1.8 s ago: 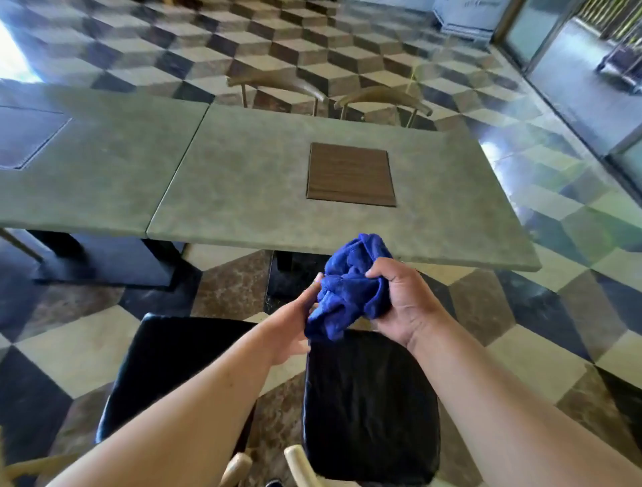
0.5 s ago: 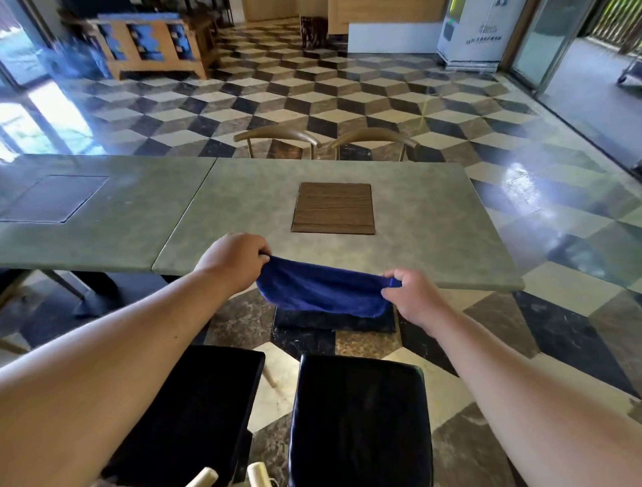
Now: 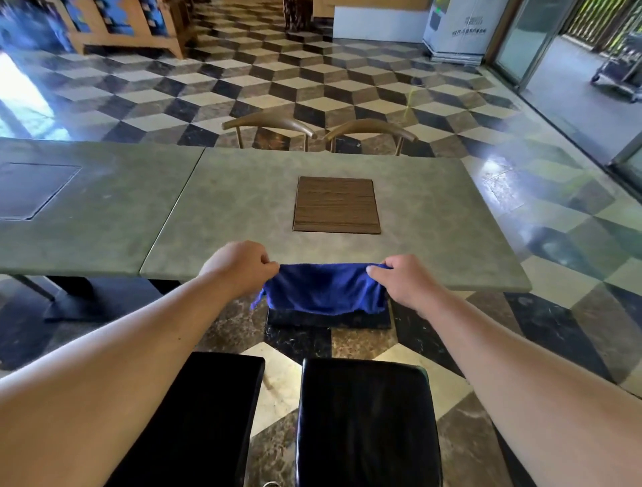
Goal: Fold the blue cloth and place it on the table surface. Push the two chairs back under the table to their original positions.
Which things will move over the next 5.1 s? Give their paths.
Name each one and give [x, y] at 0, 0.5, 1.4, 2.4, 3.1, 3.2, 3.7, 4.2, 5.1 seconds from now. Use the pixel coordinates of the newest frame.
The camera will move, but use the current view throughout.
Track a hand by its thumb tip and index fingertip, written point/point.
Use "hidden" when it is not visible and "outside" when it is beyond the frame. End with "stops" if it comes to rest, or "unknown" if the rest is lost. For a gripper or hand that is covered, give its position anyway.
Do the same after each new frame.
blue cloth: [324, 288] [304, 282] [314, 258] stops
wooden chair with black seat: [196, 432] [196, 432] [196, 432] [196, 432] [196, 432] [196, 432] [194, 432] [206, 397] [218, 342]
left hand: [270, 264]/[259, 276] [301, 261]/[304, 269] [295, 252]/[294, 241] [194, 384]/[187, 335] outside/[44, 465] outside/[39, 476] outside outside [111, 396]/[120, 390]
right hand: [370, 269]/[385, 283] [294, 278]/[312, 270] [331, 252]/[333, 238] [204, 385]/[222, 332] outside/[107, 480] outside outside outside [181, 404]/[180, 397]

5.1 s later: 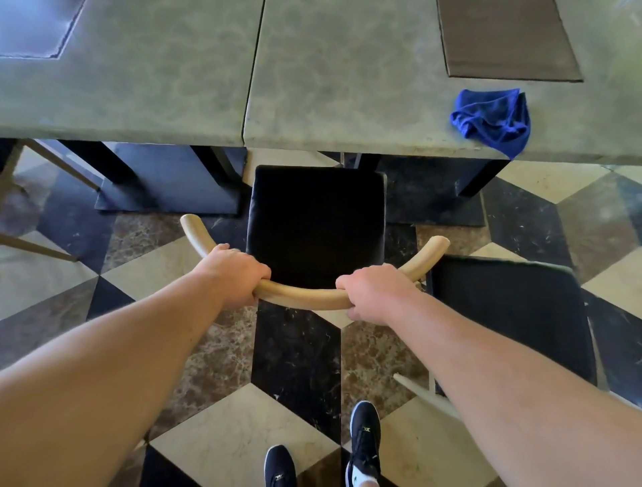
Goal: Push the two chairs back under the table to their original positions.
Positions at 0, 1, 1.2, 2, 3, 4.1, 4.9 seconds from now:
wooden chair with black seat: [517, 326] [517, 326] [517, 326] [517, 326] [510, 307] [504, 243] [503, 242]
left hand: [258, 294]/[264, 287] [489, 453]/[480, 351] outside/[590, 402] outside/[629, 472] [561, 415]/[571, 406] [507, 288]/[516, 245] [418, 276]/[416, 260]
right hand: [347, 305]/[348, 297] outside/[544, 379] outside outside outside [588, 326]/[565, 280] [497, 275]/[499, 249]

